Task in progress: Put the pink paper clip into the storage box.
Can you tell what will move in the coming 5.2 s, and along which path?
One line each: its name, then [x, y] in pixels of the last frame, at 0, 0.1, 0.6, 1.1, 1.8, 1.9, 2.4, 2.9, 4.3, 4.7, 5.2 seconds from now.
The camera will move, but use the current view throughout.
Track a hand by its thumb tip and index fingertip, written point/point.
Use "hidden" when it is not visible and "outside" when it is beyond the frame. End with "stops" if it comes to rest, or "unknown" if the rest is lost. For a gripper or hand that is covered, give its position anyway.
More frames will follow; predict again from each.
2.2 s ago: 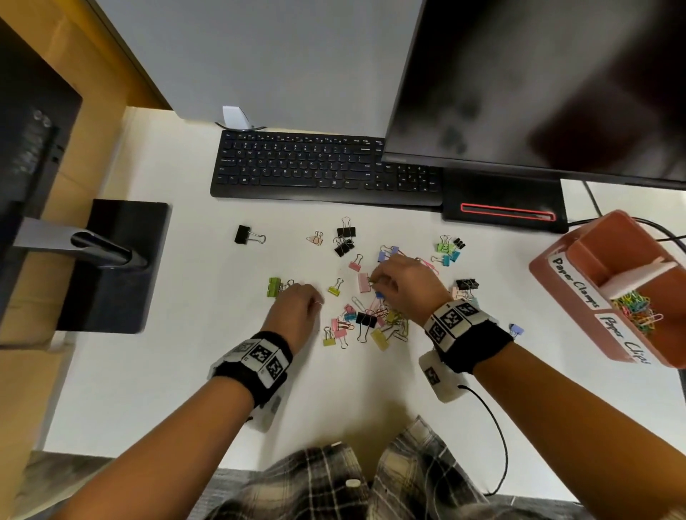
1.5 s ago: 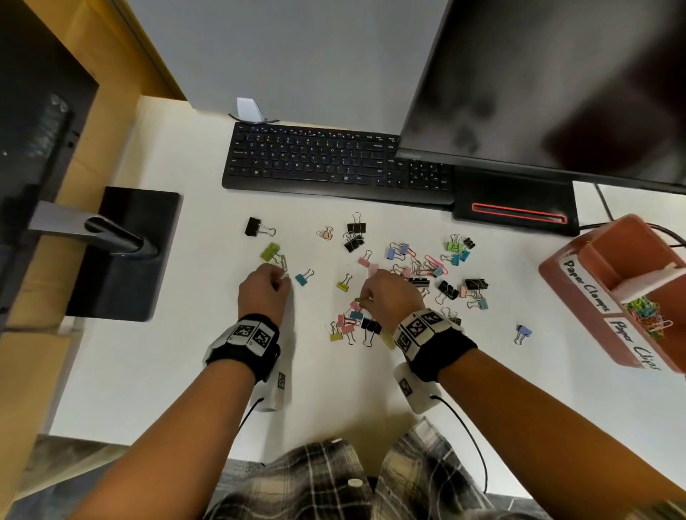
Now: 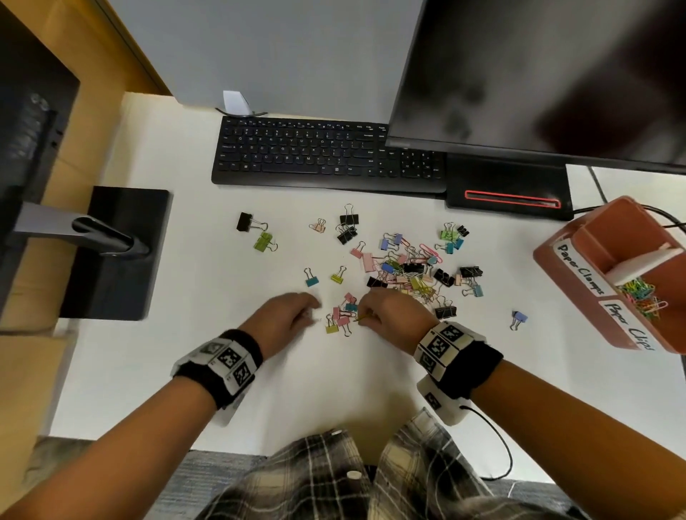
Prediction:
left hand: [311, 317]/[318, 307] [318, 328]/[325, 315] [317, 315]/[320, 317] [313, 317]/[321, 315] [315, 321]/[319, 324] [313, 320]/[317, 324] [303, 328]/[318, 323] [318, 329]/[322, 325] [336, 314]/[340, 318] [333, 311]/[331, 309] [325, 305]/[320, 302]
right hand: [360, 317]/[361, 316] [357, 321]/[356, 317] [357, 305]/[357, 303] [383, 292]/[382, 288] [374, 285]/[367, 282] [373, 285]/[368, 283] [392, 305]/[384, 297] [382, 294]/[372, 284] [366, 296]/[364, 296] [373, 300]/[367, 288] [362, 306]/[356, 305]

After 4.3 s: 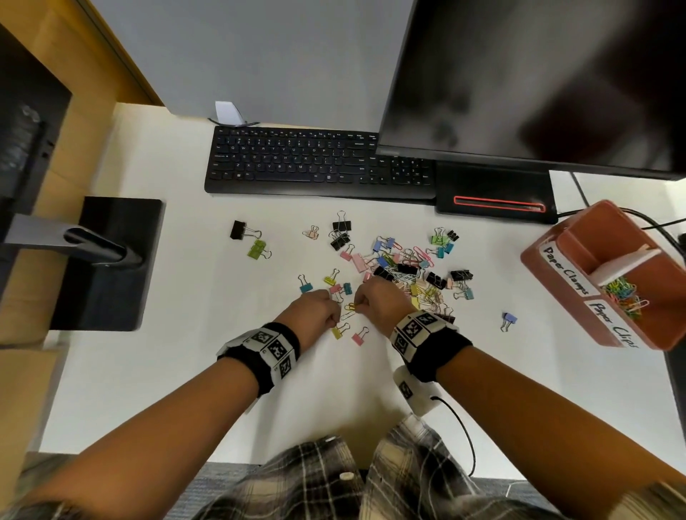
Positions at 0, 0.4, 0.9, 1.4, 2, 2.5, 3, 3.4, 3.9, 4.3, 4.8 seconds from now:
pink paper clip: hidden hidden hidden hidden hidden hidden hidden hidden [448, 271] [433, 263] [415, 268]
left hand: [331, 319]/[334, 324] [327, 317]/[325, 315] [320, 311]/[315, 308] [421, 303]/[425, 298] [674, 296]/[681, 277] [405, 284]/[401, 258] [366, 278]/[377, 266] [369, 291]/[375, 273] [377, 269]/[377, 267] [382, 268]/[381, 264] [380, 267]/[377, 268]
right hand: [360, 301]/[358, 301] [367, 305]/[360, 293] [356, 311]/[350, 310] [465, 298]/[458, 295] [669, 290]/[665, 266] [468, 285]/[457, 266] [425, 279]/[413, 260] [470, 283]/[461, 259] [455, 275]/[451, 266] [441, 265]/[436, 255] [421, 267]/[419, 268]

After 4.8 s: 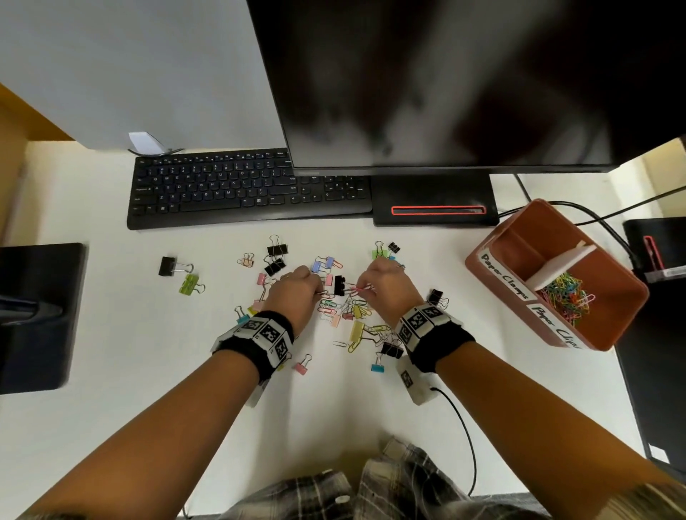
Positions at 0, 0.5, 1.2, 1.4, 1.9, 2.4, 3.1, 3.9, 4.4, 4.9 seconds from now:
pink paper clip: [355, 287] [357, 274] [339, 267] [352, 270] [614, 301] hidden hidden hidden hidden hidden
pale pink paper clip: hidden hidden hidden hidden hidden hidden hidden hidden [336, 309] [327, 297]
left hand: [319, 290]/[317, 290] [319, 290]/[319, 289] [301, 298]/[314, 289] [312, 292]/[318, 285] [580, 299]/[581, 293] [513, 293]/[526, 282] [336, 329]/[336, 306] [333, 324]/[325, 306] [330, 312]/[333, 307] [327, 302]/[326, 299]
right hand: [360, 286]/[361, 286] [362, 277]/[356, 270] [342, 266]/[347, 266] [359, 268]/[362, 279] [599, 301]/[597, 296] [567, 302]/[554, 289] [360, 326]/[353, 305] [363, 319]/[368, 295] [379, 317]/[380, 302] [379, 306]/[384, 306]

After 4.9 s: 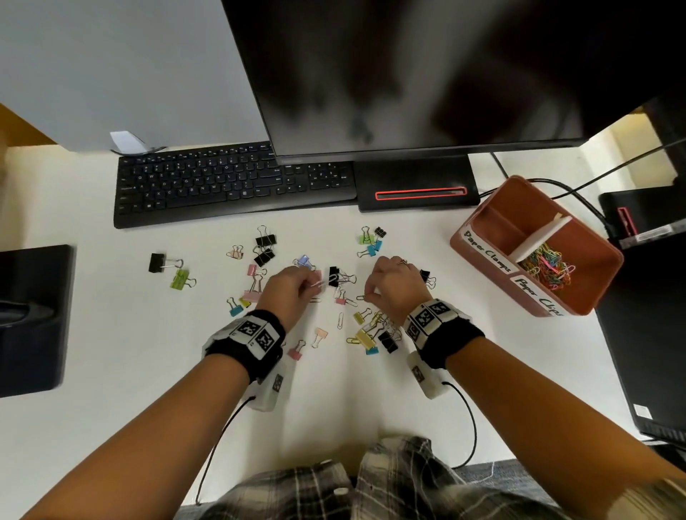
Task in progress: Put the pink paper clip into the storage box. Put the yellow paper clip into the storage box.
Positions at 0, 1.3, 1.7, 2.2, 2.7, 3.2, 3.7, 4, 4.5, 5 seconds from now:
pale pink paper clip: [317, 283] hidden [533, 249] hidden hidden hidden hidden hidden hidden hidden
yellow paper clip: hidden hidden hidden hidden hidden hidden [377, 314] [387, 310] [414, 303] [400, 315]
left hand: [318, 287]/[316, 285] [309, 297]/[312, 296] [520, 257]/[521, 256] [478, 248]/[485, 236] [335, 281]/[340, 264] [329, 285]/[325, 278] [338, 288]/[345, 275] [342, 285]/[343, 284] [343, 281]/[350, 276] [340, 324]/[337, 313]
right hand: [368, 288]/[374, 289] [370, 298]/[356, 295] [558, 266]/[550, 257] [526, 261]/[513, 246] [389, 301]/[380, 284] [410, 297]/[407, 287] [385, 311]/[376, 304] [398, 305]/[393, 306] [423, 302]/[418, 299] [373, 336]/[363, 339]

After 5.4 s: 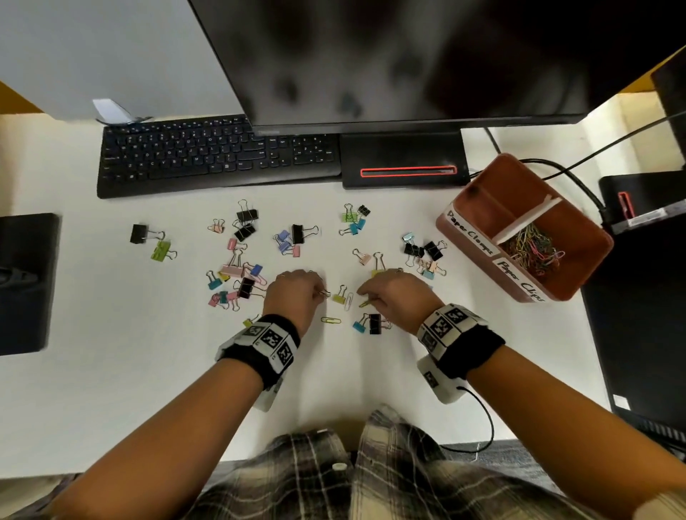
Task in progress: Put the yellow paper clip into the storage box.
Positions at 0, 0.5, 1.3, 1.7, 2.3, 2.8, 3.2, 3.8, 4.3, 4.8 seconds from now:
yellow paper clip: [364, 303] [342, 303] hidden hidden hidden hidden hidden hidden hidden hidden
left hand: [320, 294]/[321, 291] [308, 297]/[300, 291] [300, 288]/[302, 289] [277, 292]/[279, 290] [250, 272]/[250, 273] [256, 275]/[262, 264] [261, 275]/[257, 274] [261, 279]/[258, 278] [318, 263]/[320, 258] [315, 272]/[311, 270]
right hand: [373, 298]/[360, 291] [351, 301]/[351, 300] [344, 299]/[340, 299] [349, 297]/[342, 292] [335, 318]/[328, 312] [340, 310]/[335, 303] [338, 293]/[337, 292] [316, 313]/[311, 305] [335, 308]/[335, 306] [342, 306]/[339, 304]

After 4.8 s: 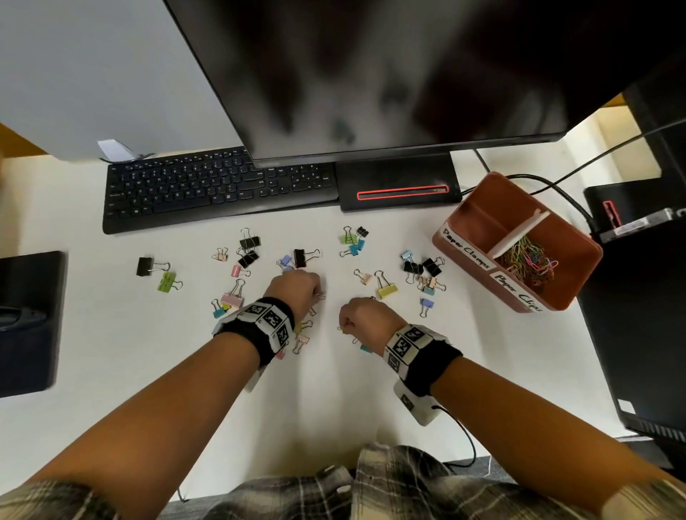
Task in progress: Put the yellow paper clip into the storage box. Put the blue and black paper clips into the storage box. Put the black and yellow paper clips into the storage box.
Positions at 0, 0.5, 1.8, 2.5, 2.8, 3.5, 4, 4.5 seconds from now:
black binder clip: [380, 343] [380, 343] [380, 343] [349, 323] [362, 318] [482, 248] [474, 228] [467, 209]
blue binder clip: hidden hidden hidden [232, 326] [215, 324] [416, 227] [438, 223] [459, 220]
left hand: [318, 294]/[315, 292] [304, 299]/[313, 291] [253, 319]/[244, 302] [231, 337]/[233, 327] [219, 333]/[215, 329] [438, 239]/[438, 228] [339, 204]/[341, 196] [258, 279]/[246, 244]
right hand: [346, 327]/[343, 325] [415, 282]/[413, 279] [388, 358]/[380, 303] [339, 334]/[340, 322] [354, 331]/[351, 321] [469, 254]/[468, 239] [441, 237]/[439, 204] [363, 307]/[375, 261]

